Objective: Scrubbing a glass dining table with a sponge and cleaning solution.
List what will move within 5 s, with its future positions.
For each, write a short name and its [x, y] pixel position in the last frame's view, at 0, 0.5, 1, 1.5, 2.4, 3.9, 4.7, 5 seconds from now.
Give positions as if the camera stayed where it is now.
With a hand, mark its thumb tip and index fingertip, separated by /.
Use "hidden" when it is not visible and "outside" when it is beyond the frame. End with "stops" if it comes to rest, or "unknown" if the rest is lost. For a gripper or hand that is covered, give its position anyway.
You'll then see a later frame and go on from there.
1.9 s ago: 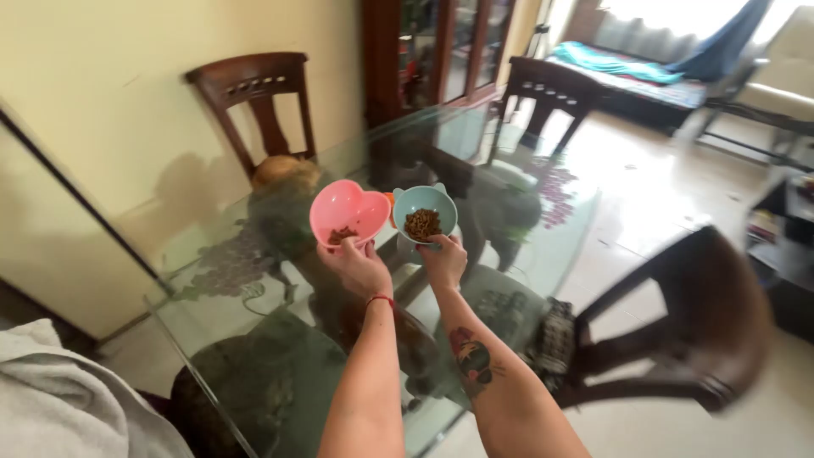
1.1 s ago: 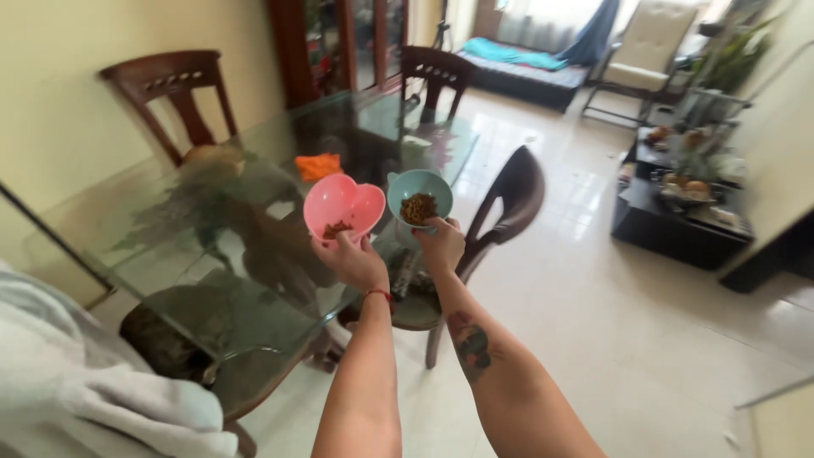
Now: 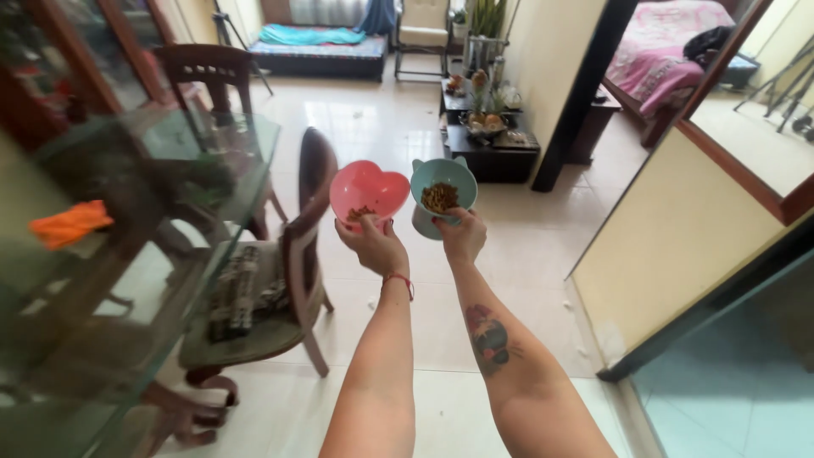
pink heart-shaped pet bowl: [369, 193] [422, 141] [440, 90] [433, 58] [411, 28] [445, 40] [447, 82] [449, 88]
teal cat-ear pet bowl: [444, 188] [490, 135] [490, 79] [476, 45] [438, 17] [452, 22] [449, 70] [452, 76]
left hand: [384, 220]/[377, 221] [433, 162]/[426, 157] [449, 105]/[444, 104] [442, 68]/[437, 66] [417, 38]/[413, 36] [442, 55]/[442, 54] [443, 97]/[443, 95] [447, 102]/[446, 100]
right hand: [435, 220]/[447, 210] [478, 169]/[489, 162] [483, 112]/[492, 106] [470, 75]/[477, 69] [435, 45]/[441, 41] [455, 63]/[460, 62] [451, 107]/[455, 107] [455, 112]/[459, 111]

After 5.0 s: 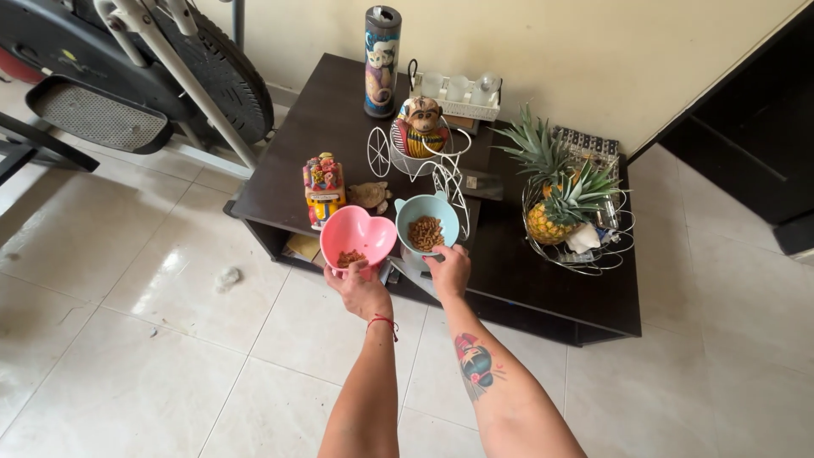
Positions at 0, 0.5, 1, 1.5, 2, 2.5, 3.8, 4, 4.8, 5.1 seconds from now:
pink heart-shaped pet bowl: [357, 239] [354, 242] [357, 223] [358, 194] [354, 188] [366, 185] hidden hidden hidden hidden
teal cat-ear pet bowl: [427, 225] [416, 207] [421, 204] [421, 204] [421, 204] [421, 204] hidden hidden hidden hidden
left hand: [374, 266]/[367, 264] [371, 273]/[364, 273] [373, 259]/[365, 256] [360, 237]/[347, 213] [378, 226]/[365, 198] [515, 165]/[525, 96] unknown
right hand: [425, 259]/[433, 249] [424, 249]/[431, 222] [377, 242]/[382, 241] [371, 222]/[365, 221] [383, 224]/[390, 210] [527, 174]/[549, 141] outside unknown

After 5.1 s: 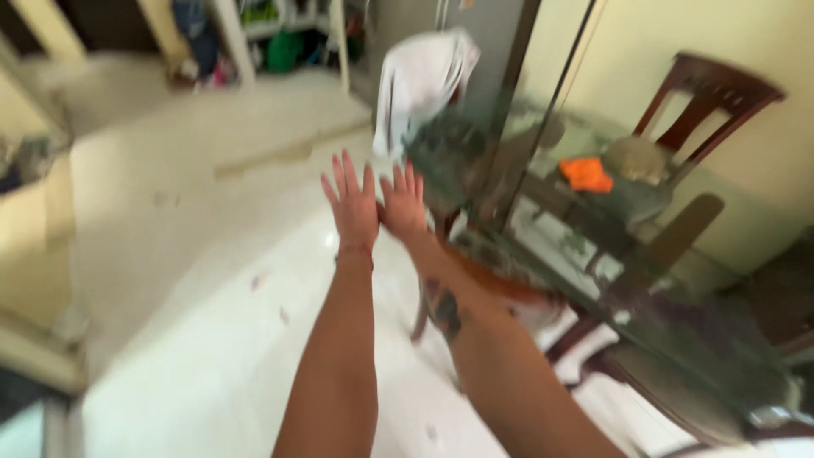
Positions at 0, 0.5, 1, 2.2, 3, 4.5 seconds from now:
orange cloth: [585, 174] [585, 174] [585, 174] [585, 174] [565, 154] [536, 156]
left hand: [368, 194]/[366, 164] [395, 145]/[400, 118] [447, 118]/[456, 94] [534, 175]/[552, 166] [556, 160]/[559, 153] [516, 149]/[526, 139]
right hand: [375, 193]/[383, 168] [404, 153]/[415, 131] [453, 127]/[465, 105] [538, 183]/[557, 174] [543, 184]/[557, 172] [510, 168]/[528, 155]

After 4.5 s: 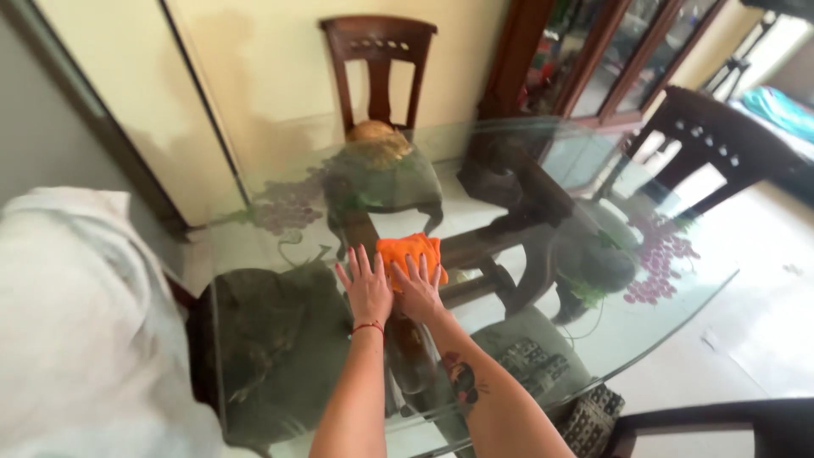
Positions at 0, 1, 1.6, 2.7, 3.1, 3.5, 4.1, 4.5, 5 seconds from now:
left hand: [386, 275]/[376, 253] outside outside unknown
right hand: [395, 296]/[393, 263] [33, 437]/outside outside unknown

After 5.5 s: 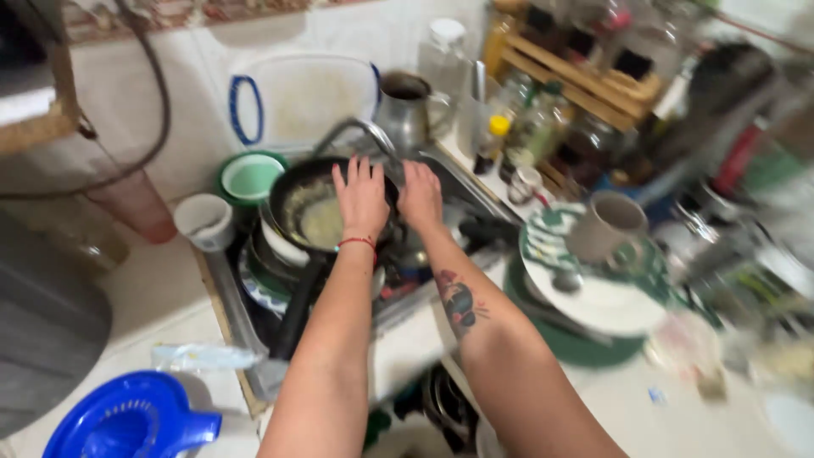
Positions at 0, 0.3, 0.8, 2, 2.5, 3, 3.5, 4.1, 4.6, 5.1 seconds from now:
blue sponge: hidden hidden hidden [406, 288] [410, 285] [412, 282] [409, 273] [419, 205] [363, 222] [355, 233]
curved chrome faucet: [359, 125] [359, 125] [350, 135] [310, 144] [318, 144] stops
left hand: [376, 195]/[376, 167] [334, 157]/[318, 129] [354, 155]/[338, 124] [373, 195]/[339, 160] [403, 285]/[399, 266] [408, 289]/[403, 282] [405, 284]/[403, 276] [398, 218]/[406, 207] [358, 208]/[335, 206] [343, 215]/[342, 214]
right hand: [402, 186]/[403, 161] [405, 171]/[396, 166] [371, 162]/[375, 161] [409, 240]/[402, 233] [404, 288]/[414, 277] [420, 296]/[427, 284] [412, 275]/[419, 273] [431, 202]/[436, 191] [372, 207]/[365, 205] [323, 163]/[321, 158]

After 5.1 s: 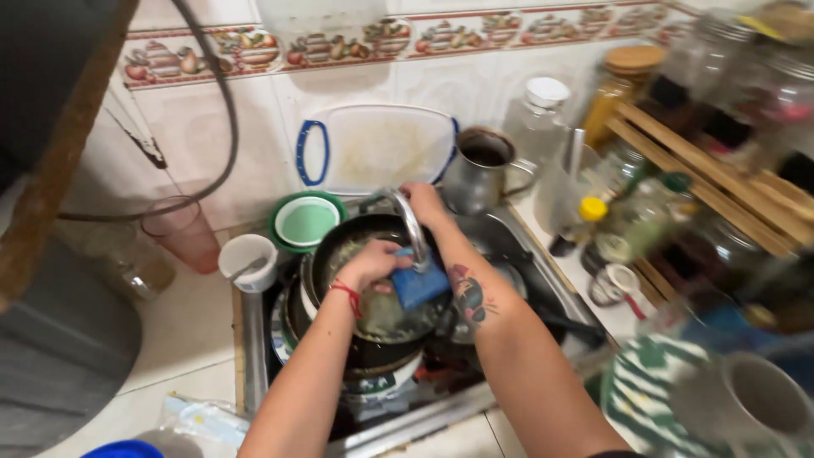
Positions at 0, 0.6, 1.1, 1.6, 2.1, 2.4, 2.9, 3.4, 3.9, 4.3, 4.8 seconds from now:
blue sponge: [418, 280] [421, 296] [422, 286] [421, 282] [385, 249] [382, 252] [377, 256] [396, 275] [401, 276] [393, 280] [393, 287]
curved chrome faucet: [401, 204] [401, 204] [401, 204] [384, 201] stops
left hand: [410, 259]/[409, 256] [415, 280]/[414, 269] [416, 272]/[412, 257] [411, 263]/[406, 255] [370, 237]/[375, 255] [392, 245]/[398, 252] [361, 255]/[378, 260] [396, 253]/[390, 258] [401, 266]/[405, 254] [391, 274]/[396, 259] [390, 285]/[399, 270]
right hand: [399, 199]/[399, 193] [382, 212]/[373, 206] [450, 207]/[428, 202] [414, 252]/[393, 227] [380, 265]/[384, 251] [403, 235]/[392, 257] [378, 252]/[376, 254] [389, 268]/[383, 252] [429, 263]/[414, 245] [424, 200]/[417, 191] [400, 203]/[398, 199]

